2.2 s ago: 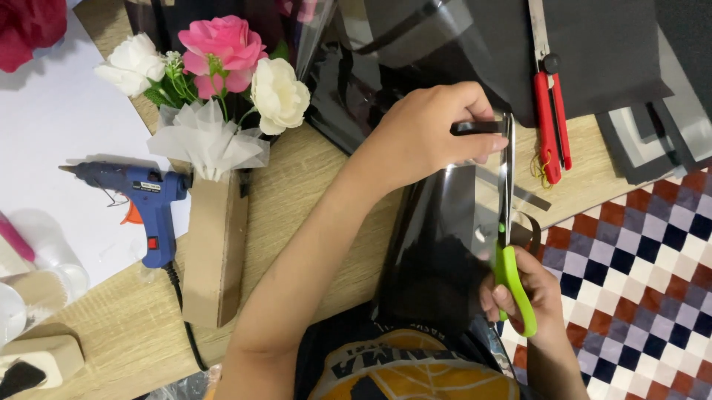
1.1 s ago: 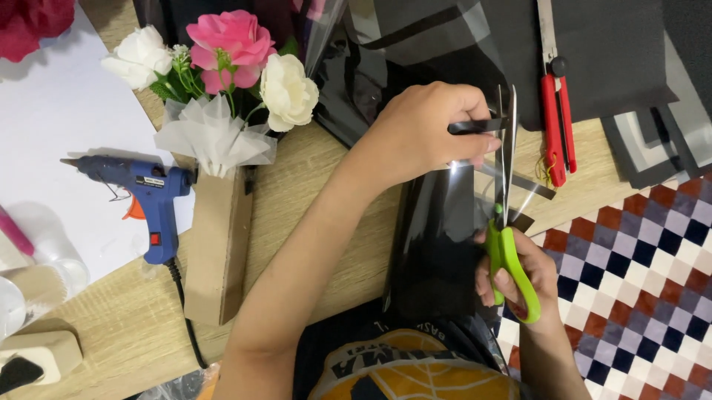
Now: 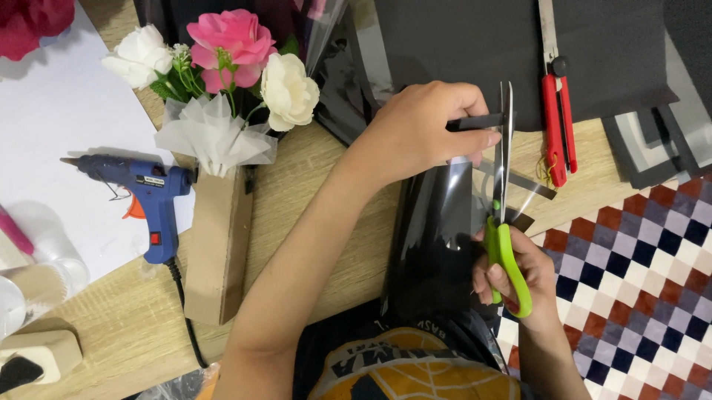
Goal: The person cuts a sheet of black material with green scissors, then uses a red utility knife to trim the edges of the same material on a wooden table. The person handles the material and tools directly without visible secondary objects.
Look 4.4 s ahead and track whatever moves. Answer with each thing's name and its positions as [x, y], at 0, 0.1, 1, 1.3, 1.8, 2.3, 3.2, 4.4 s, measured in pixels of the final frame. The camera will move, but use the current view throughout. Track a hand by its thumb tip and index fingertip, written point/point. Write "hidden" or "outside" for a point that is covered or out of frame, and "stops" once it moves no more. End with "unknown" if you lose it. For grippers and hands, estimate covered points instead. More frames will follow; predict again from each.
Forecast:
green-handled scissors: [498, 216] [498, 216] [494, 213] [490, 206] [487, 204] [551, 187] [482, 42] [482, 42]
glossy black wrapping sheet with clear border: [438, 233] [438, 233] [434, 234] [432, 233] [429, 233] [442, 241] [424, 255] [415, 248]
left hand: [493, 135]/[471, 147] [494, 135]/[470, 143] [489, 125]/[475, 148] [482, 118]/[466, 142] [476, 123]/[474, 141] [464, 117]/[449, 142] [300, 84]/[374, 143] [349, 93]/[389, 146]
right hand: [489, 268]/[476, 239] [488, 268]/[476, 240] [485, 267]/[473, 237] [481, 260]/[468, 232] [479, 252]/[469, 232] [515, 239]/[513, 211] [457, 144]/[476, 117] [416, 181]/[415, 170]

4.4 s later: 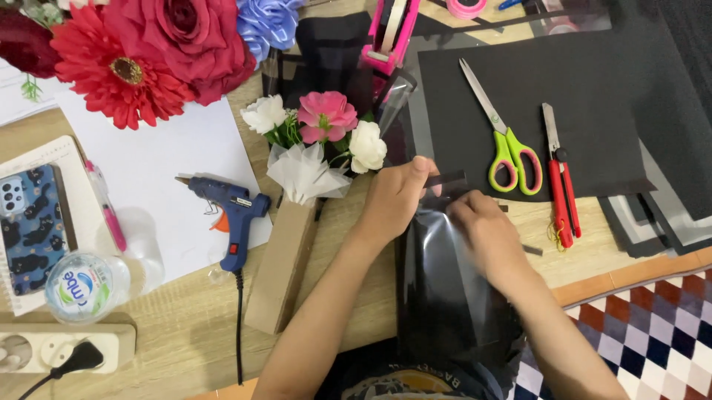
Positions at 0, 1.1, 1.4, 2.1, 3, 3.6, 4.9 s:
glossy black wrapping sheet with clear border: [451, 278] [455, 284] [453, 303] [472, 294] [530, 252] [529, 253] [435, 218]
left hand: [421, 149]/[438, 191] [471, 213]/[467, 195] [490, 235]/[486, 208] [487, 231]/[482, 209] [461, 240]/[445, 207] [487, 223]/[499, 214] [390, 210]/[385, 203]
right hand: [449, 228]/[448, 219] [497, 280]/[521, 251] [483, 272]/[495, 267] [506, 266]/[505, 252] [597, 239]/[607, 233] [590, 210]/[595, 189] [443, 254]/[462, 200]

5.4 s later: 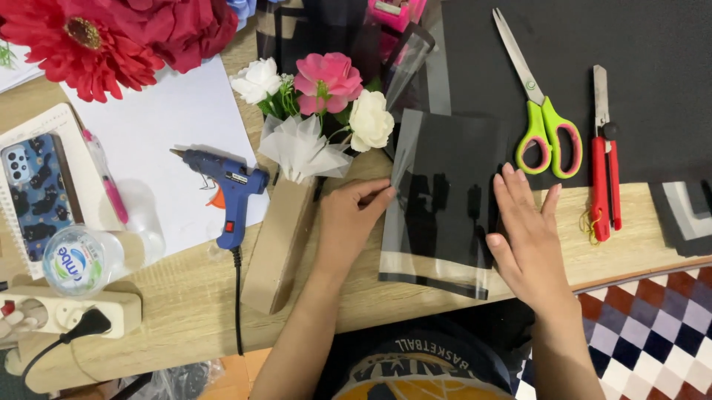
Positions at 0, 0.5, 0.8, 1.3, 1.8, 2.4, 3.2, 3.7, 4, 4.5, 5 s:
glossy black wrapping sheet with clear border: [443, 203] [446, 202] [449, 201] [449, 202] [447, 203] [448, 203] [448, 198] [447, 197] [449, 197] [457, 201] [451, 201]
left hand: [394, 188]/[392, 181] [397, 190]/[396, 179] [397, 189]/[396, 179] [397, 191]/[390, 175] [396, 192]/[397, 183] [396, 193]/[397, 184] [395, 196]/[396, 189] [396, 198]/[396, 191] [393, 188]/[407, 166] [501, 155]/[505, 139] [508, 169]/[502, 133]
right hand: [487, 233]/[494, 177] [469, 222]/[491, 173] [464, 220]/[487, 174] [463, 221]/[486, 176] [464, 222]/[488, 176] [461, 224]/[491, 173] [466, 216]/[485, 164] [464, 216]/[482, 163] [463, 216]/[482, 163] [467, 215]/[489, 174] [467, 215]/[490, 168]

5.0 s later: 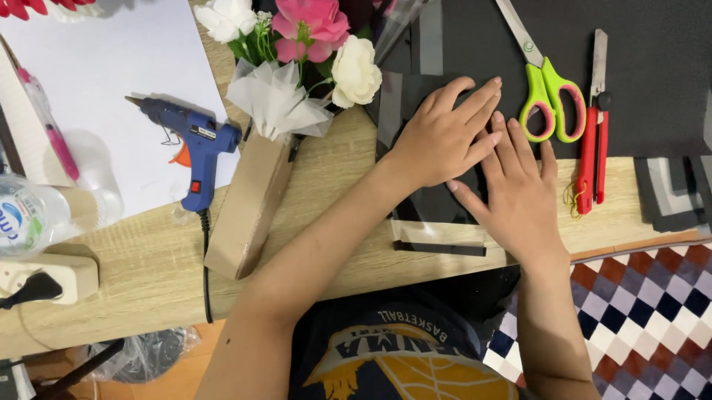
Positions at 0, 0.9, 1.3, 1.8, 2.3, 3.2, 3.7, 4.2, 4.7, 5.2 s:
red utility knife: [594, 120] [594, 120] [594, 120] [594, 120] [594, 120] [601, 121] [650, 219] [496, 342] [494, 331] [476, 293]
left hand: [500, 134]/[496, 95] [491, 137]/[493, 96] [474, 142]/[496, 96] [470, 141]/[498, 92] [474, 134]/[488, 116] [472, 179]/[491, 145] [471, 179]/[488, 146] [479, 189]/[487, 147] [479, 189]/[487, 146] [489, 210]/[487, 147]
right hand: [454, 181]/[481, 131] [450, 281]/[484, 226] [475, 227]/[483, 214] [477, 188]/[483, 169] [476, 186]/[487, 172] [590, 153]/[619, 120] [630, 240]/[680, 195] [490, 366]/[495, 314] [486, 353]/[495, 305] [469, 307]/[490, 289]

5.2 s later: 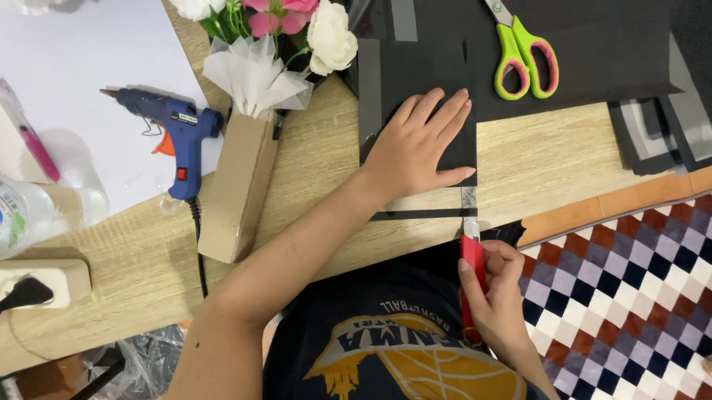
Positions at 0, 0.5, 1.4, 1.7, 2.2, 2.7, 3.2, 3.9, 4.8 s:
red utility knife: [472, 253] [472, 248] [474, 252] [476, 255] [482, 260] [489, 251] [486, 239] [491, 241] [493, 212]
right hand: [466, 267]/[484, 248] [455, 265]/[480, 250] [459, 269]/[478, 243] [461, 274]/[478, 250] [472, 281]/[483, 253] [481, 271]/[489, 244] [478, 257]/[488, 224] [484, 262]/[494, 230] [483, 227]/[494, 192]

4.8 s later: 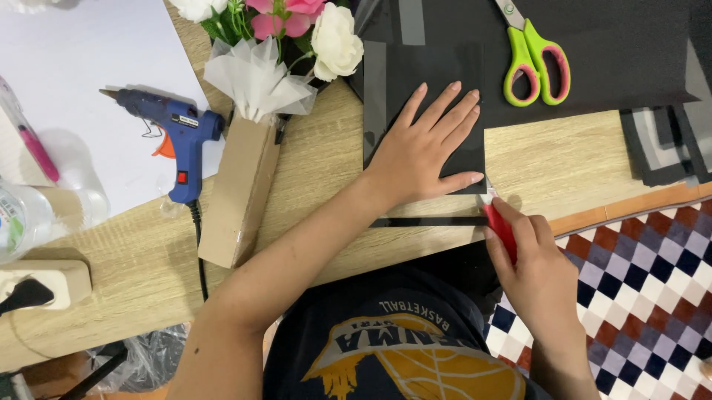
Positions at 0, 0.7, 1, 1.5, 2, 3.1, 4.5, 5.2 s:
red utility knife: [498, 221] [491, 246] [488, 271] [481, 277] [476, 271] [482, 278] stops
glossy black wrapping sheet with clear border: [424, 133] [423, 135] [424, 159] [434, 189] [434, 191] [435, 190] [429, 213] [431, 222]
left hand: [484, 178]/[479, 109] [477, 168]/[486, 114] [479, 191]/[489, 136] [485, 228]/[497, 173] [484, 228]/[496, 174] [483, 229]/[495, 172] [483, 254]/[491, 194] [485, 263]/[496, 204]
right hand: [488, 235]/[500, 200] [480, 277]/[498, 231] [480, 301]/[491, 258] [467, 305]/[493, 271] [459, 296]/[496, 274] [470, 300]/[493, 287] [467, 291]/[490, 277] [463, 296]/[486, 280]

